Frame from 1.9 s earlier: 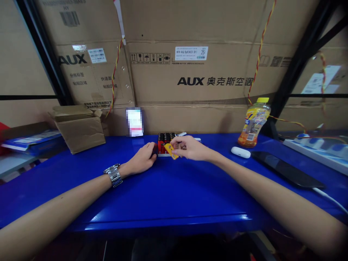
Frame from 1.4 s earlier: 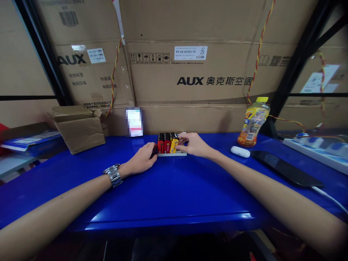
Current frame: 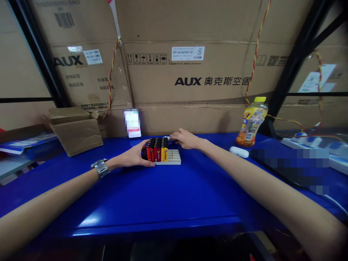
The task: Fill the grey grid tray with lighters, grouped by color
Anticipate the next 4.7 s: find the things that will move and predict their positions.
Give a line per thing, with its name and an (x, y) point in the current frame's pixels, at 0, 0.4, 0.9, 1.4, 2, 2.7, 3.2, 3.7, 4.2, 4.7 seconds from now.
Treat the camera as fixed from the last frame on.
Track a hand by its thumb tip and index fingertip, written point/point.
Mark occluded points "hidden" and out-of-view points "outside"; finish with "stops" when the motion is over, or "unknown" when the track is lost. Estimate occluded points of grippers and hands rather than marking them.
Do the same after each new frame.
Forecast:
blue lighter: hidden (171, 138) (181, 143) (186, 137) (179, 142) (174, 147) (172, 146) stops
blue lighter: hidden hidden hidden hidden hidden hidden hidden hidden (181, 143) (186, 138)
right hand: (176, 142)/(169, 141) (172, 140)/(171, 140) (180, 130)/(181, 142) (178, 137)/(184, 142) (177, 133)/(174, 139) (173, 138)/(174, 142) (176, 137)/(176, 144) (184, 145)/(177, 140) (183, 146)/(177, 140) (182, 135)/(183, 138)

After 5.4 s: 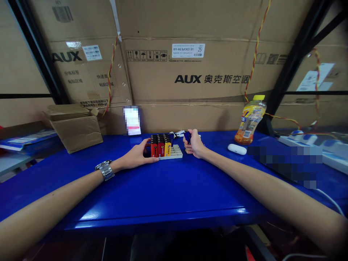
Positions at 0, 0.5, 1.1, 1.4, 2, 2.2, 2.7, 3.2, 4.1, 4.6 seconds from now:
blue lighter: (188, 137) (181, 137) (173, 141) (172, 142) (172, 142) (172, 142) (172, 142) (172, 142) hidden hidden
blue lighter: hidden hidden hidden (192, 145) (188, 143) (186, 143) (185, 134) (186, 138) (181, 135) (173, 142)
right hand: (189, 129)/(187, 138) (178, 130)/(182, 134) (174, 140)/(175, 140) (185, 132)/(186, 138) (191, 146)/(186, 143) (187, 145)/(186, 143) (182, 133)/(182, 135) (185, 128)/(184, 140) (179, 129)/(180, 133) (174, 138)/(174, 139)

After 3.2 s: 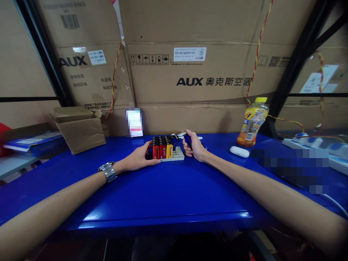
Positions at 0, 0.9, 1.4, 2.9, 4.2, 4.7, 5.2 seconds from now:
grey grid tray: (170, 157) (170, 156) (169, 156) (161, 156) (171, 161) (170, 157) (170, 157)
blue lighter: (188, 140) (183, 137) (175, 144) (166, 144) (166, 144) hidden hidden
blue lighter: hidden hidden hidden (180, 143) (190, 140) (182, 146) (177, 147)
left hand: (160, 161)/(157, 142) (159, 161)/(157, 141) (160, 161)/(158, 141) (150, 161)/(153, 142) (161, 165)/(160, 141) (160, 161)/(158, 140) (160, 162)/(157, 141)
right hand: (186, 131)/(186, 143) (180, 131)/(181, 135) (176, 140)/(176, 141) (183, 146)/(177, 142) (180, 137)/(189, 143) (179, 139)/(182, 138) (177, 140)/(181, 138)

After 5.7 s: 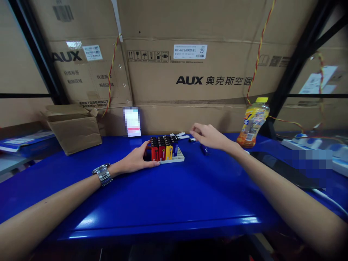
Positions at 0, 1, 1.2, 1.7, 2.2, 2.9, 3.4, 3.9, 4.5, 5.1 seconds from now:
grey grid tray: (169, 159) (168, 156) (167, 154) (166, 153) (167, 149) (159, 151) (161, 153) stops
blue lighter: (204, 149) (186, 141) (182, 134) (187, 126) (186, 117) (165, 125) (163, 134) (163, 134) (171, 135) (171, 135)
white lighter: (196, 138) (196, 138) (196, 138) (196, 138) (196, 138) (196, 138) (196, 138) (196, 138) (192, 141) (188, 145)
left hand: (158, 163)/(156, 141) (158, 160)/(155, 138) (155, 160)/(152, 137) (154, 159)/(149, 137) (156, 154)/(151, 134) (153, 155)/(147, 134) (154, 156)/(150, 135) stops
right hand: (190, 134)/(192, 135) (183, 137)/(182, 138) (181, 130)/(181, 139) (180, 133)/(188, 140) (188, 122)/(181, 130) (171, 140)/(170, 141) (169, 144)/(174, 149) (172, 143)/(173, 147) (193, 141)/(190, 138) (188, 145)/(185, 145)

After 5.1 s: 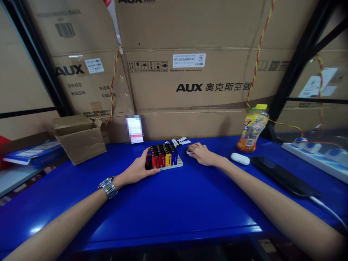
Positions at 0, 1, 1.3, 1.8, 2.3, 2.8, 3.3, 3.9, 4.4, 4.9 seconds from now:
white lighter: (190, 152) (192, 151) (193, 150) (186, 148) (181, 153) (179, 150) stops
white lighter: (169, 144) (169, 144) (169, 144) (169, 144) (169, 144) (169, 144) (172, 140) (190, 149) (189, 152) (187, 151)
right hand: (190, 153)/(187, 153) (189, 142)/(192, 155) (192, 142)/(193, 154) (183, 142)/(188, 150) (179, 150)/(185, 155) (181, 140)/(181, 144) (172, 143)/(172, 141) (187, 139)/(188, 149) (189, 145)/(189, 156) (187, 140)/(184, 151)

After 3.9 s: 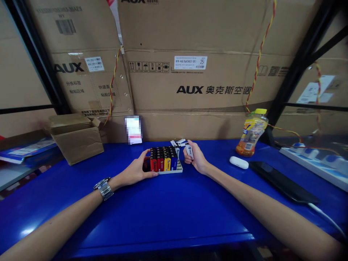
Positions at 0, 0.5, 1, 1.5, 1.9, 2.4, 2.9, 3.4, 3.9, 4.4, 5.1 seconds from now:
white lighter: (189, 152) (188, 155) (187, 153) (180, 155) (179, 155) (179, 155) (179, 155) (179, 155) (179, 155) hidden hidden
white lighter: (185, 144) (185, 144) hidden hidden hidden (186, 143) (189, 147) (189, 153) (190, 155) (184, 156) (180, 158)
right hand: (187, 141)/(187, 152) (188, 148)/(188, 159) (186, 143)/(183, 154) (180, 149)/(179, 150) (184, 146)/(182, 144) (187, 147)/(182, 142) (186, 148)/(187, 146) (187, 142)/(186, 153) (188, 148)/(186, 153) (183, 146)/(184, 150) (185, 142)/(184, 143)

